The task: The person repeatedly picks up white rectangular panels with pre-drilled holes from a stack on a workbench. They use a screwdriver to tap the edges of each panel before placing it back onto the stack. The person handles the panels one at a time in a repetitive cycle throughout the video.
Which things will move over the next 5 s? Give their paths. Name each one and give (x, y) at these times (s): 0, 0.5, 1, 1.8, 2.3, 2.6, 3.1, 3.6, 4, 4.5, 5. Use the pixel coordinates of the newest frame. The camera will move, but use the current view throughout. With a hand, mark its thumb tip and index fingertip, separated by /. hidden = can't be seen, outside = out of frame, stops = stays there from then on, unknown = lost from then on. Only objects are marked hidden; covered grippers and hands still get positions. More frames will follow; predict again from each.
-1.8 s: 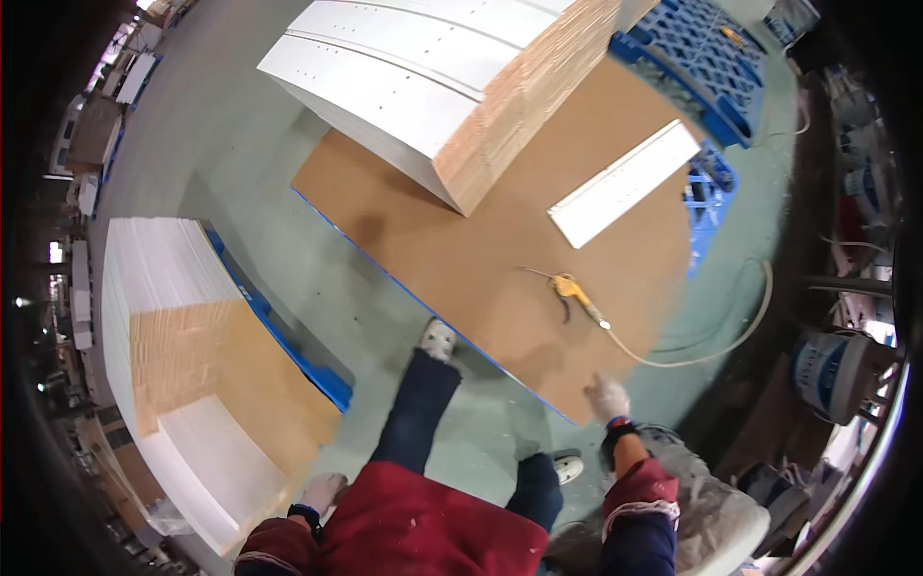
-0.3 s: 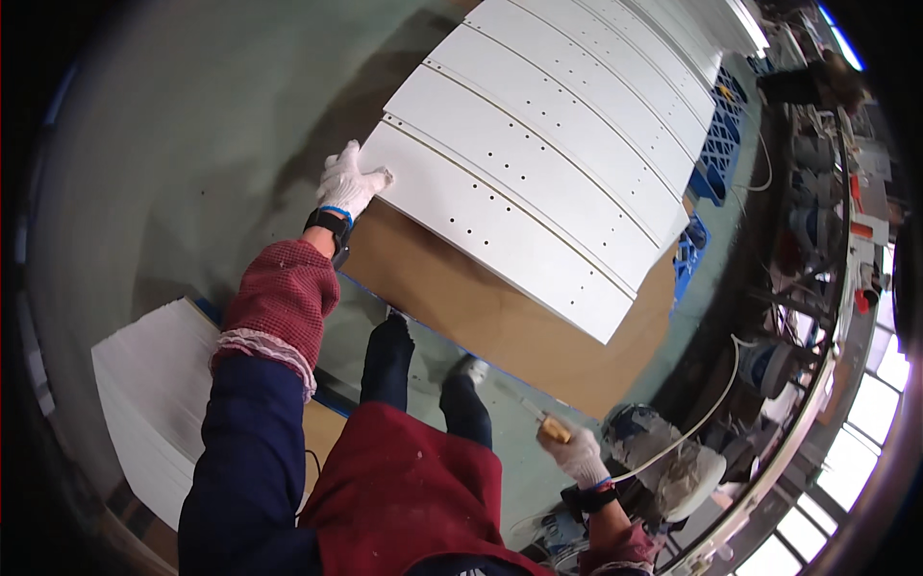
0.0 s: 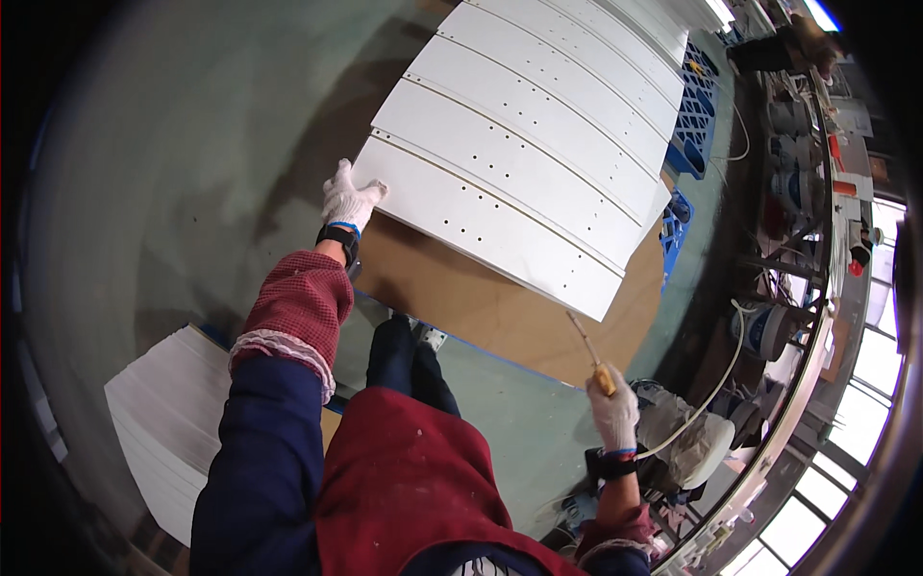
yellow air blow gun with hose: (601, 376) (480, 276) (580, 318) (627, 301) (592, 357) (582, 384) (653, 361) (625, 291) (627, 295) (653, 308) (574, 418)
white work glove: hidden hidden hidden hidden hidden (485, 392) (594, 320) stops
white drilled panel: (483, 219) (480, 227) (477, 229) (479, 236) (483, 233) (483, 233) (483, 233) (483, 233) (476, 244) (481, 260) (486, 319)
left hand: (383, 187)/(340, 164) (385, 189)/(350, 165) (359, 177)/(346, 170) (351, 180)/(332, 164) (485, 319)/(510, 336) (560, 365)/(569, 375) (403, 287)/(394, 269) (359, 180)/(332, 161) (353, 234)/(343, 185) (334, 233)/(349, 204) (375, 389)/(373, 374)
right hand: (589, 382)/(604, 367) (487, 297)/(501, 279) (575, 337)/(587, 323) (613, 299)/(626, 297) (574, 353)/(594, 334) (565, 380)/(579, 360) (643, 358)/(654, 351) (613, 286)/(630, 280) (613, 288)/(630, 283) (636, 302)/(647, 292) (571, 405)/(573, 380)

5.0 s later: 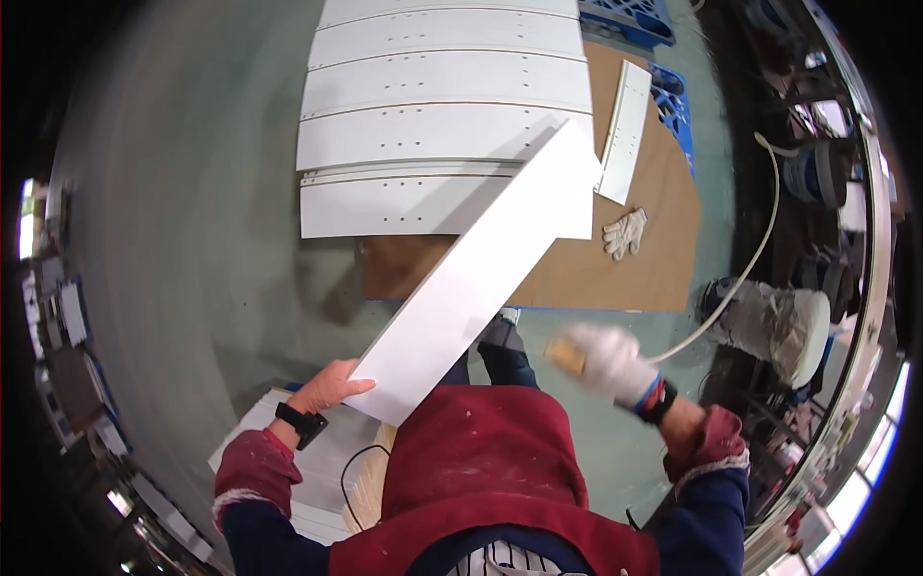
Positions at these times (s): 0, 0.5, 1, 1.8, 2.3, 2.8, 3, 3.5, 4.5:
yellow air blow gun with hose: (564, 354) (652, 307) (632, 340) (558, 303) (561, 322) (565, 317) (561, 306) (631, 273) (595, 429)
white drilled panel: (469, 281) (485, 275) (318, 177) (414, 13) (411, 59) stops
white drilled panel: (433, 204) (433, 204) (433, 204) (433, 204) (433, 204) (446, 218) (465, 231) (467, 261) (545, 430)
left hand: (373, 381)/(380, 368) (372, 406)/(366, 388) (77, 295)/(68, 263) (266, 78)/(279, 55) (282, 160)/(274, 130) (326, 237)/(304, 240) (342, 263)/(339, 267) (342, 327)/(343, 306) (428, 453)/(446, 441)
right hand: (575, 339)/(567, 310) (646, 308)/(650, 286) (624, 347)/(630, 335) (552, 308)/(564, 299) (553, 323)/(559, 308) (556, 321)/(559, 297) (554, 303)/(556, 275) (627, 283)/(635, 268) (604, 432)/(603, 416)

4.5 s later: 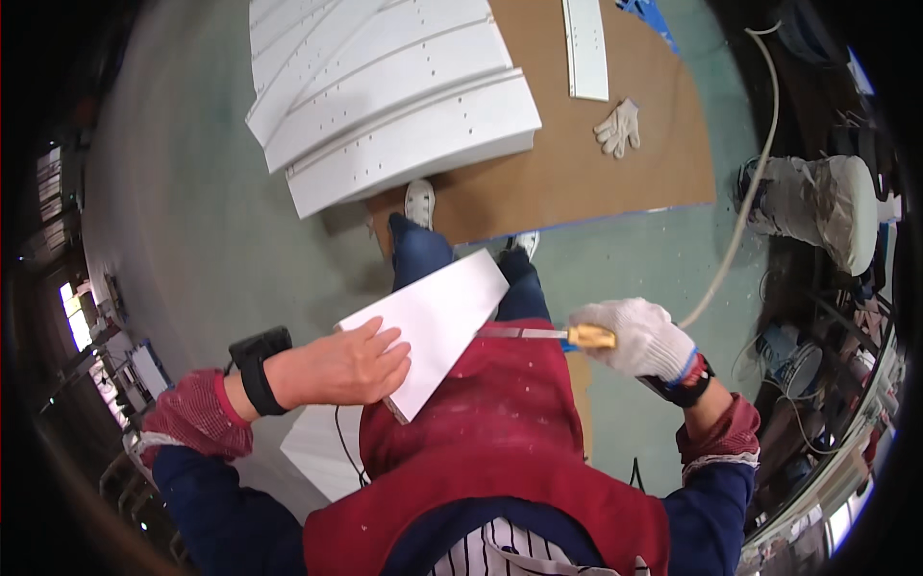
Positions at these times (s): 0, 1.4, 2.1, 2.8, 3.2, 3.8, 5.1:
yellow air blow gun with hose: (587, 337) (588, 255) (577, 250) (585, 176) (628, 303) (660, 279) (572, 234)
white drilled panel: (433, 324) (322, 44) (321, 42) (321, 42) (321, 42) (321, 42) hidden
white drilled panel: (414, 144) (414, 144) (442, 166) (421, 185) (417, 247) (440, 251) (317, 38)
left hand: (380, 374)/(396, 360) (247, 148)/(253, 148) (345, 221)/(338, 236) (347, 297)/(343, 271) (350, 340)/(360, 321) (366, 306)/(373, 286) (276, 190)/(264, 212)
right hand: (598, 340)/(595, 321) (585, 261)/(593, 249) (570, 255)/(577, 240) (574, 201)/(580, 187) (627, 299)/(621, 274) (656, 281)/(664, 270) (567, 239)/(576, 228)

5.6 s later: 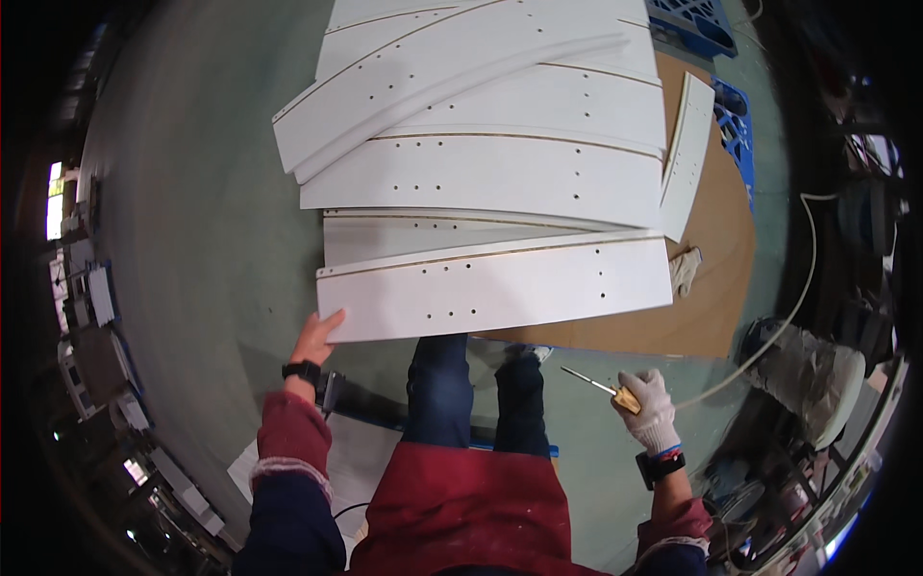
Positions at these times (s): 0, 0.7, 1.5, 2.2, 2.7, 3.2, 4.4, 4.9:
yellow air blow gun with hose: (625, 399) (637, 437) (580, 523) (686, 452) (627, 410) (613, 397) (669, 376) (602, 511)
white drilled panel: (493, 287) (531, 418) (571, 542) (554, 412) (435, 75) (441, 56) stops
white drilled panel: (433, 233) (433, 233) (433, 233) (433, 233) (433, 233) (483, 257) (542, 362) (566, 508)
left hand: (342, 310)/(342, 304) (349, 450)/(343, 415) (432, 542)/(454, 533) (296, 404)/(299, 369) (276, 175)/(292, 173) (348, 262)/(348, 262) (371, 419)/(365, 373) (449, 533)/(470, 524)
right hand: (616, 399)/(624, 376) (629, 439)/(644, 418) (593, 519)/(598, 508) (674, 451)/(684, 439) (620, 411)/(631, 404) (607, 398)/(617, 390) (665, 387)/(673, 367) (610, 510)/(600, 489)

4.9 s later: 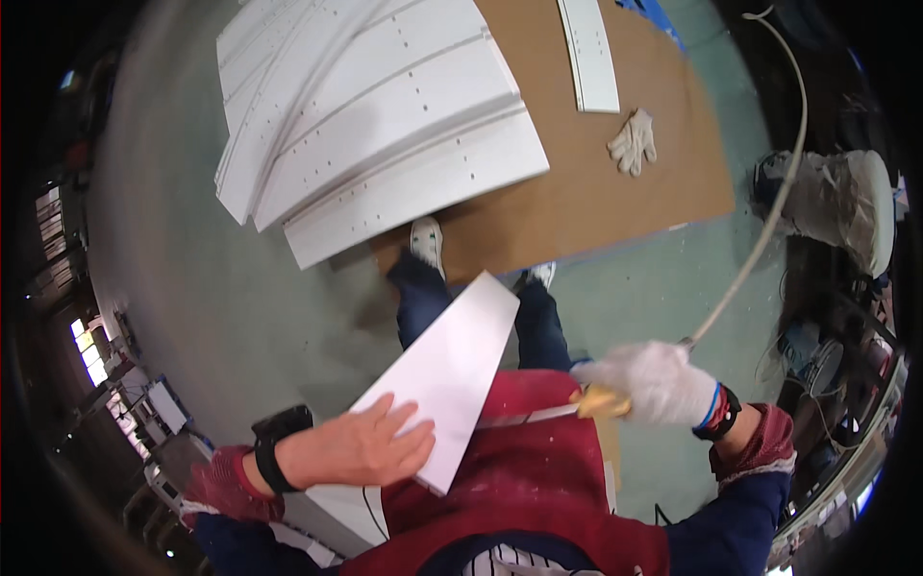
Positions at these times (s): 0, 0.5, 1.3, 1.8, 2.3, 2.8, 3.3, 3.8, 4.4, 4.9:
yellow air blow gun with hose: (597, 403) (708, 308) (614, 277) (587, 277) (592, 255) (574, 262) (570, 237) (561, 190) (623, 230) (575, 344)
white drilled panel: (447, 374) (378, 316) (280, 104) (263, 109) stops
white drilled panel: (418, 187) (418, 187) (418, 187) (418, 187) (422, 219) (409, 197) (418, 193) (443, 204) (411, 237) (459, 245)
left hand: (404, 448)/(419, 433) (289, 395)/(279, 362) (239, 235)/(247, 229) (321, 260)/(316, 258) (341, 285)/(344, 287) (327, 260)/(328, 260) (336, 262)/(332, 269) (348, 270)/(349, 274) (349, 353)/(350, 323) (339, 390)/(330, 342)
right hand: (607, 400)/(587, 378) (694, 313)/(699, 292) (601, 282)/(612, 271) (576, 281)/(587, 266) (583, 261)/(577, 231) (566, 269)/(562, 242) (562, 243)/(561, 217) (555, 201)/(546, 176) (610, 234)/(616, 210) (595, 346)/(594, 324)

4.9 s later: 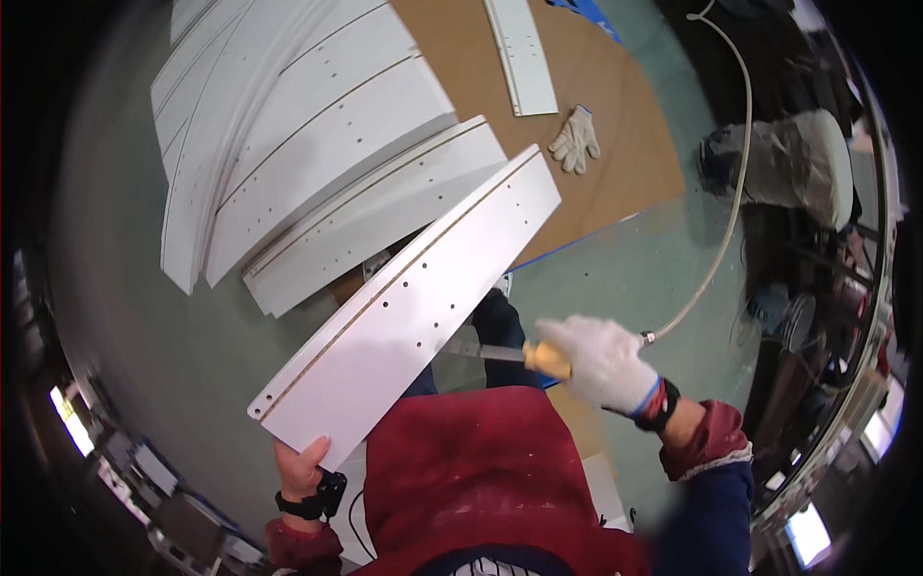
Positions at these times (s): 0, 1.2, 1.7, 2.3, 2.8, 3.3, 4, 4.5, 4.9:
yellow air blow gun with hose: (544, 359) (612, 331) (733, 309) (583, 280) (572, 283) (572, 282) (560, 276) (522, 329) (587, 254)
white drilled panel: (411, 302) (435, 415) (337, 388) (185, 163) (200, 144) stops
white drilled panel: (375, 216) (375, 216) (375, 216) (375, 216) (375, 216) (401, 225) (416, 250) (407, 292) (400, 309)
left hand: (320, 443)/(301, 395) (338, 471)/(340, 442) (277, 461)/(272, 425) (187, 304)/(194, 297) (188, 263)/(191, 265) (271, 300)/(274, 308) (303, 349)/(302, 336) (319, 421)/(301, 384) (319, 437)/(300, 401)
right hand: (565, 356)/(561, 336) (615, 338)/(613, 315) (708, 302)/(717, 280) (567, 285)/(573, 266) (558, 288)/(561, 269) (558, 286)/(561, 267) (547, 288)/(539, 254) (541, 297)/(530, 271) (594, 263)/(592, 240)

